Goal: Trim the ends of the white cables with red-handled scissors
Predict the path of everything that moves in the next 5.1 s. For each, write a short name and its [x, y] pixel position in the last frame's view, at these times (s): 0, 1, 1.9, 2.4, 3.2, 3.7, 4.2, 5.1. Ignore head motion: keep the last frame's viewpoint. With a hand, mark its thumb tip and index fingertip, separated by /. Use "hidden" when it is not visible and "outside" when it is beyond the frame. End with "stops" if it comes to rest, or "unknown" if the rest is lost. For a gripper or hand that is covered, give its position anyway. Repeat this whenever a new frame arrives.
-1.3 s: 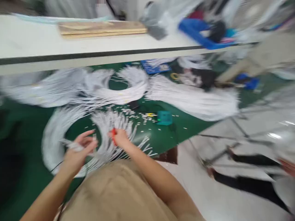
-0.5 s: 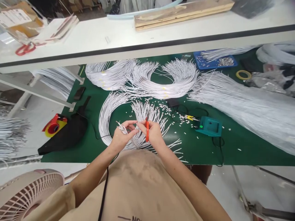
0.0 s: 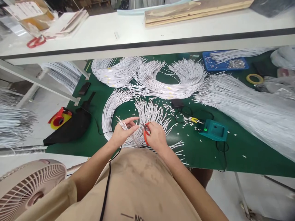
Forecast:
red-handled scissors: [146, 129] [147, 122] [141, 127] [148, 125] [148, 120] [131, 122] [143, 120] [141, 125]
left hand: [138, 126]/[138, 118] [139, 126]/[140, 127] [135, 124]/[135, 124] [134, 123]/[136, 125] [136, 125]/[136, 116] [137, 127]/[137, 126] [133, 123]/[132, 117] [131, 122]/[133, 122]
right hand: [144, 130]/[144, 128] [137, 118]/[137, 122] [142, 127]/[144, 129] [139, 124]/[139, 125] [139, 119]/[138, 121] [126, 122]/[125, 124] [132, 118]/[131, 120] [140, 126]/[143, 128]

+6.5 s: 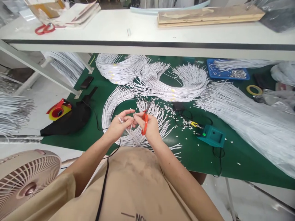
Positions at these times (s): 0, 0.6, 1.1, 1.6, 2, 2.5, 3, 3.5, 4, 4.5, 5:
red-handled scissors: [146, 118] [136, 128] [141, 126] [158, 119] [157, 125] [148, 127] [132, 119] [128, 121] [132, 118] [133, 118] [136, 120]
small bunch of white cables: [123, 122] [122, 121] [125, 121] [133, 125] [137, 132] [125, 125] [109, 115] [105, 114] [107, 115] [114, 113] [118, 115]
left hand: [134, 119]/[135, 111] [127, 112]/[128, 109] [135, 118]/[134, 115] [147, 124]/[145, 114] [151, 130]/[148, 122] [140, 124]/[138, 117] [121, 115]/[123, 110] [115, 113]/[119, 109] [118, 115]/[120, 113] [127, 114]/[126, 114] [129, 114]/[130, 115]
right hand: [136, 114]/[135, 115] [134, 127]/[133, 127] [136, 124]/[136, 124] [150, 119]/[146, 117] [151, 126]/[148, 127] [147, 127]/[147, 127] [130, 119]/[133, 120] [125, 119]/[129, 122] [125, 117]/[129, 119] [130, 117]/[135, 120] [135, 119]/[138, 120]

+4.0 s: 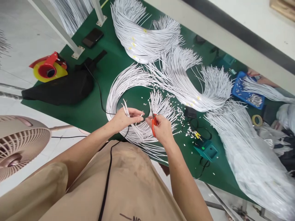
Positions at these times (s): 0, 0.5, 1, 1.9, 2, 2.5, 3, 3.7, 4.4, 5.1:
red-handled scissors: [153, 122] [155, 123] [157, 125] [175, 129] [175, 128] [174, 130] [173, 130] [174, 129] [156, 128] [173, 127]
small bunch of white cables: [127, 112] [138, 114] [143, 118] [150, 123] [149, 123] [147, 122] [148, 123] [148, 124] [143, 121] [145, 122]
left hand: [143, 119]/[143, 114] [155, 122]/[150, 119] [157, 123]/[155, 121] [163, 127]/[159, 126] [163, 128]/[158, 126] [160, 127]/[156, 128] [162, 126]/[157, 131] [164, 130]/[159, 127] [158, 125]/[155, 122] [161, 126]/[157, 123]
right hand: [147, 119]/[148, 120] [152, 122]/[155, 124] [156, 125]/[157, 125] [168, 125]/[163, 124] [167, 126]/[163, 124] [165, 126]/[161, 123] [165, 125]/[159, 123] [167, 125]/[161, 124] [157, 127]/[156, 129] [165, 123]/[161, 121]

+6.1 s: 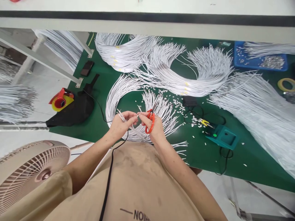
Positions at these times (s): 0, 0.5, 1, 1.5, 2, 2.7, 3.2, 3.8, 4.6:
red-handled scissors: [151, 117] [152, 116] [153, 116] [142, 120] [137, 122] [154, 109] [147, 118] [145, 121] [151, 112]
left hand: [138, 117]/[138, 117] [138, 119]/[138, 119] [140, 120]/[139, 117] [140, 122]/[140, 111] [139, 129]/[141, 111] [138, 114]/[138, 106] [138, 115]/[135, 107] [137, 115]/[130, 111] [138, 116]/[131, 113]
right hand: [141, 115]/[138, 114] [141, 116]/[139, 116] [144, 112]/[143, 114] [137, 117]/[134, 118] [134, 123]/[135, 125] [143, 108]/[141, 111] [140, 117]/[141, 118] [142, 121]/[144, 123] [141, 109]/[139, 113]

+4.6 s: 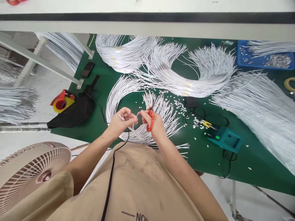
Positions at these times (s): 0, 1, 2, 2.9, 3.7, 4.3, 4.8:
red-handled scissors: [151, 115] [137, 121] [148, 115] [148, 118] [146, 120] [146, 121] [152, 114]
small bunch of white cables: [123, 118] [128, 120] [133, 115] [127, 116] stops
left hand: [137, 119]/[131, 115] [140, 126]/[140, 110] [140, 116]/[139, 114] [141, 114]/[141, 113] [139, 113]/[140, 114] [138, 114]/[139, 114] [141, 115]/[140, 115]
right hand: [140, 112]/[138, 115] [134, 122]/[136, 125] [142, 114]/[139, 115] [146, 118]/[149, 121] [143, 120]/[147, 123] [142, 120]/[146, 124] [143, 112]/[141, 112]

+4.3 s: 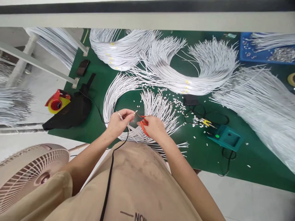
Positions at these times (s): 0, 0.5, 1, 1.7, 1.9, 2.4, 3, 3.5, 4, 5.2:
red-handled scissors: [143, 122] [149, 115] [150, 114] [147, 116] [144, 121] [137, 123] [147, 121] [146, 123] [146, 122] [147, 118]
small bunch of white cables: [122, 118] [123, 118] [123, 118] [119, 118] [118, 119] [118, 121] [116, 125] [119, 130] [118, 128] [119, 126]
left hand: [134, 115]/[135, 115] [137, 117]/[136, 116] [136, 115]/[137, 117] [133, 115]/[133, 113] [132, 115]/[133, 114] [132, 118]/[133, 117] [131, 121]/[131, 119] [133, 125]/[134, 125] [130, 121]/[133, 114] [132, 122]/[132, 110]
right hand: [139, 121]/[143, 125] [140, 113]/[137, 113] [139, 113]/[139, 113] [137, 113]/[136, 114] [136, 118]/[136, 120] [136, 124]/[138, 125] [135, 119]/[135, 118] [137, 119]/[136, 122] [138, 119]/[136, 119] [135, 115]/[134, 119]

